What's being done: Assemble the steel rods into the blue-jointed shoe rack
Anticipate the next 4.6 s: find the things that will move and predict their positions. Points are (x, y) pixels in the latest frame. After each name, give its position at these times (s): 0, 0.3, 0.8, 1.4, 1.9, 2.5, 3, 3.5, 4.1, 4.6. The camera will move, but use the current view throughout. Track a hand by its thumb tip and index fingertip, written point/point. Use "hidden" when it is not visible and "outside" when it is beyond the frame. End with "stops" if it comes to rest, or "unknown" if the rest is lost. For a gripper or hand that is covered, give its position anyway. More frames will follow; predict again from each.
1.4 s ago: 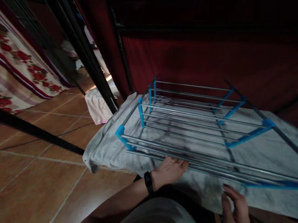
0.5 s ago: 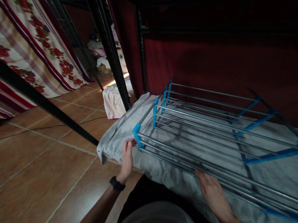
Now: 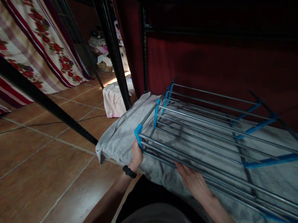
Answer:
left hand: (135, 137)/(143, 144) (135, 136)/(142, 143) (137, 135)/(141, 143) (140, 136)/(144, 144) stops
right hand: (182, 172)/(175, 163) (174, 168)/(168, 159) (176, 168)/(169, 158) (182, 170)/(174, 163) (181, 167)/(172, 160) (182, 168)/(173, 160) (181, 169)/(172, 160) stops

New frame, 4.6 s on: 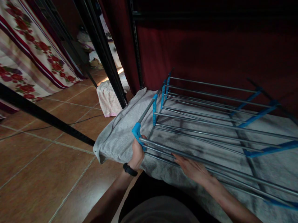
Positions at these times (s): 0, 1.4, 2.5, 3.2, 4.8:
left hand: (138, 133)/(144, 142) (144, 152)/(145, 147) (145, 153)/(147, 151) (147, 153)/(146, 152) (186, 174)/(195, 173)
right hand: (178, 162)/(172, 155) (171, 165)/(163, 158) (171, 163)/(165, 157) (171, 163)/(164, 156) (275, 216)/(267, 201)

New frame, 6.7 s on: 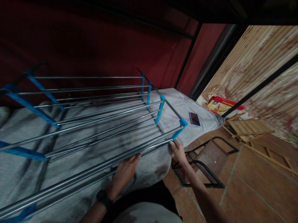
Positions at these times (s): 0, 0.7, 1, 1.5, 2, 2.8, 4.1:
left hand: (133, 164)/(141, 156) (135, 163)/(141, 156) (134, 163)/(141, 155) (129, 173)/(140, 162) (150, 150)/(158, 140) (159, 145)/(167, 136) (161, 143)/(166, 137)
right hand: (171, 142)/(169, 142) (171, 143)/(169, 144) (170, 143)/(168, 144) (170, 144)/(168, 140) (175, 138)/(176, 129) stops

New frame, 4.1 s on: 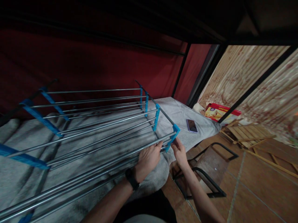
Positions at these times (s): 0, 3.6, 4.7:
left hand: (157, 149)/(162, 143) (114, 178)/(123, 165) (76, 210)/(86, 192)
right hand: (171, 145)/(170, 136) (167, 164)/(166, 156) (117, 175)/(115, 177)

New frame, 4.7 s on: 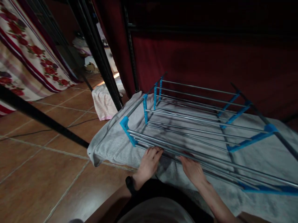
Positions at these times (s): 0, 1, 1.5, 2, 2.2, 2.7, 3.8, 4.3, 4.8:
left hand: (157, 158)/(164, 152) (137, 142)/(137, 141) (137, 143)/(136, 142) (137, 142)/(136, 142) (137, 142)/(136, 142) (139, 143)/(137, 138) (139, 139)/(139, 145) (138, 137)/(139, 144) (134, 139)/(131, 130)
right hand: (183, 159)/(178, 158) (173, 157)/(169, 151) (175, 158)/(170, 152) (175, 158)/(170, 152) (175, 157)/(170, 152) (173, 158)/(167, 150) (173, 162)/(165, 154) (172, 155)/(163, 145) (166, 151)/(163, 147)

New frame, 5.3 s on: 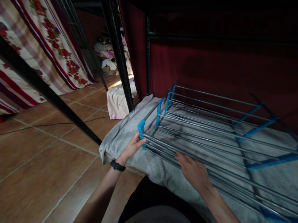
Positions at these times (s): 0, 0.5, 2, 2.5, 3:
steel-rod shoe rack with blue joints: (203, 135) (203, 134) (203, 134) (200, 129) (212, 129)
right hand: (179, 159)/(176, 154) (179, 159)/(178, 155) (178, 159)/(176, 154) (204, 167)/(196, 165) (211, 170)/(207, 165)

